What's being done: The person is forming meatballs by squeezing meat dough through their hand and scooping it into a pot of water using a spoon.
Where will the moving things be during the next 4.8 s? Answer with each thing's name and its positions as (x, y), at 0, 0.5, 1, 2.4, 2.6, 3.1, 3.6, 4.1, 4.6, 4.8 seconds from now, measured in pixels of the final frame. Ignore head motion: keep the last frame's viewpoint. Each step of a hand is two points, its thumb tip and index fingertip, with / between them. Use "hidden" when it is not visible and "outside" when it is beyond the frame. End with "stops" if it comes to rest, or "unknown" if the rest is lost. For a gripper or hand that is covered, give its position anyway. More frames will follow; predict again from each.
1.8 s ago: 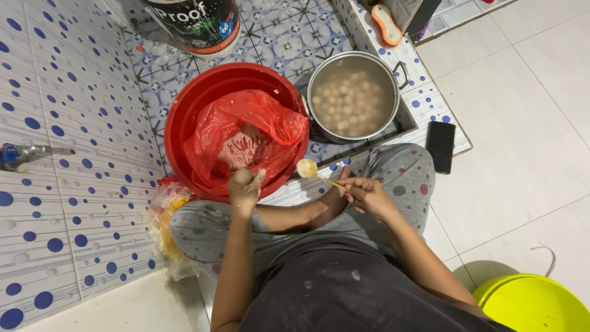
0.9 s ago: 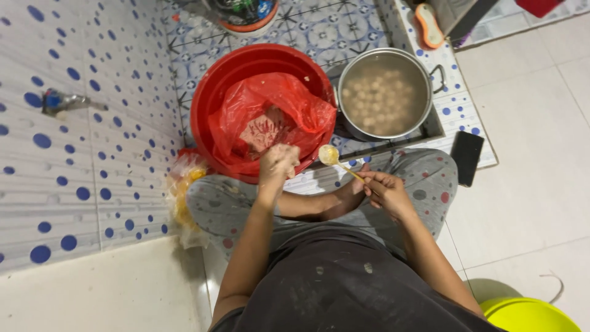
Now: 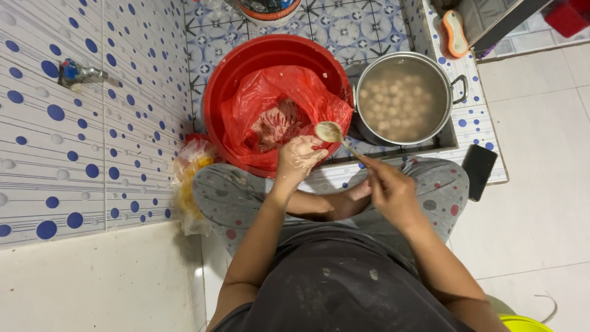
gold metal spoon: (343, 143) (318, 148) (388, 101) (430, 95) (434, 97) (432, 90) (436, 96) (405, 95) (316, 124) (317, 123)
handful of pink meat dough: (306, 149) (298, 150) (291, 147) hidden hidden hidden (282, 125) (253, 104) (276, 125) (276, 123)
raw meatball: (300, 145) (301, 144) (378, 92) hidden hidden hidden hidden hidden hidden hidden
left hand: (328, 151)/(316, 143) (313, 149)/(310, 151) (299, 145)/(295, 146) (273, 141)/(270, 134) (272, 144)/(269, 134) (269, 153)/(266, 143) (292, 136)/(282, 129) (253, 99)/(249, 87) (280, 112)/(276, 113) (269, 104)/(276, 111)
right hand: (370, 171)/(360, 158) (341, 170)/(331, 161) (402, 119)/(396, 120) (439, 117)/(436, 112) (442, 117)/(439, 113) (440, 111)/(437, 106) (444, 117)/(440, 112) (419, 117)/(418, 113) (337, 139)/(331, 132) (338, 138)/(333, 131)

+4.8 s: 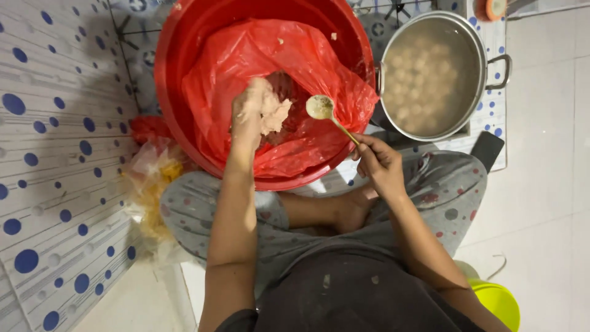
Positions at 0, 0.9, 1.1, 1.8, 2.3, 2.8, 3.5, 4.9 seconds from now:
gold metal spoon: (334, 121) (343, 115) (342, 115) (340, 115) (318, 103) (308, 113) (442, 46) (395, 103)
handful of pink meat dough: (269, 110) (277, 111) (278, 114) (277, 113) (280, 107) (281, 113) (257, 128) (273, 115)
raw meatball: hidden hidden (268, 103) (276, 106) (280, 100) (289, 105) hidden hidden
left hand: (259, 83)/(268, 92) (298, 100)/(292, 96) (293, 104)/(283, 110) (301, 110)/(292, 111) (304, 107)/(293, 98) (295, 110)/(292, 106) (273, 130)/(263, 99) (287, 98)/(276, 100)
right hand: (363, 145)/(355, 135) (371, 143)/(363, 132) (370, 143)/(362, 132) (369, 143)/(361, 131) (352, 136)/(339, 123) (339, 138)/(328, 130) (446, 74)/(443, 65) (414, 135)/(410, 127)

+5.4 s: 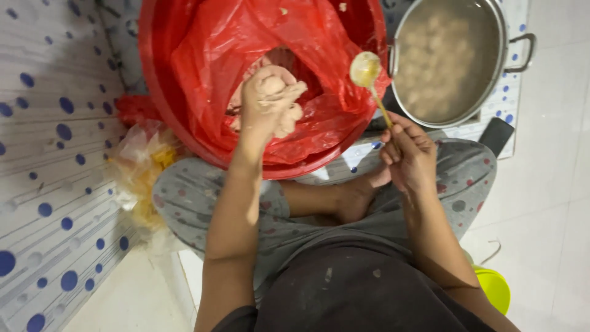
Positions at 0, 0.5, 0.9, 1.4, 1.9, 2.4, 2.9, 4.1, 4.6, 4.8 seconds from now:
gold metal spoon: (373, 89) (382, 89) (383, 88) (381, 85) (316, 90) (312, 103) (449, 67) (333, 117) (343, 109) (345, 106)
handful of pink meat dough: (278, 100) (276, 95) (273, 93) (272, 97) (278, 99) (280, 97) (280, 88) (265, 88) (283, 96) (290, 101)
raw meatball: hidden hidden (271, 86) (272, 89) (276, 89) (291, 92) (438, 55) hidden hidden hidden
left hand: (303, 82)/(288, 78) (292, 88)/(294, 81) (295, 86)/(281, 94) (303, 85)/(287, 95) (301, 89)/(290, 91) (292, 95)/(288, 92) (292, 84)/(284, 91) (283, 78)/(270, 73) (293, 78)/(292, 73) (311, 82)/(305, 87)
right hand: (395, 126)/(389, 114) (402, 125)/(395, 112) (403, 124)/(395, 112) (403, 124)/(398, 109) (355, 131)/(343, 117) (347, 130)/(337, 121) (456, 97)/(453, 87) (362, 140)/(354, 131) (372, 134)/(365, 125) (375, 132)/(367, 123)

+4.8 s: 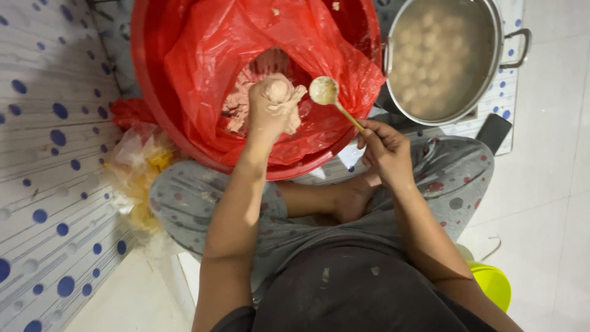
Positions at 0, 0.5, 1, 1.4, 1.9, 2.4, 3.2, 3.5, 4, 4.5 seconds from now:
gold metal spoon: (337, 105) (342, 100) (343, 98) (347, 92) (314, 87) (312, 111) (387, 83) (313, 118) (425, 92) (530, 130)
handful of pink meat dough: (281, 101) (284, 96) (281, 95) (278, 93) (283, 99) (277, 100) (274, 98) (283, 91) (263, 85) (276, 98)
raw meatball: hidden hidden hidden (278, 86) (282, 90) (293, 103) hidden hidden hidden hidden
left hand: (302, 82)/(296, 87) (307, 88)/(302, 78) (298, 90)/(296, 81) (301, 89)/(293, 98) (291, 86)/(289, 99) (297, 94)/(293, 92) (283, 75)/(268, 83) (293, 72)/(289, 68) (267, 67)/(269, 63) (282, 83)/(276, 97)
right hand: (367, 131)/(359, 122) (371, 127)/(362, 116) (373, 126)/(364, 115) (378, 124)/(370, 112) (355, 129)/(341, 114) (349, 133)/(340, 123) (410, 118)/(403, 122) (340, 135)/(331, 128) (429, 135)/(424, 118) (514, 151)/(505, 151)

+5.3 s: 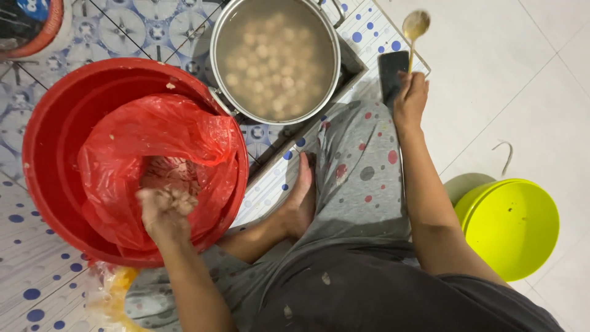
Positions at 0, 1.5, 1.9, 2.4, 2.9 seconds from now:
gold metal spoon: (412, 42) (258, 134) (200, 175) (153, 217) (217, 179)
handful of pink meat dough: (173, 200) (188, 198) (175, 209) (189, 200) (189, 181)
raw meatball: hidden hidden hidden (173, 193) (197, 180)
left hand: (142, 195)/(166, 195) (173, 176)/(176, 175) (184, 190)/(173, 189) (195, 180)/(191, 184) (195, 174)/(188, 175)
right hand: (409, 76)/(403, 79) (285, 159)/(279, 156) (243, 184)/(240, 189) (206, 220)/(192, 217) (255, 178)/(248, 179)

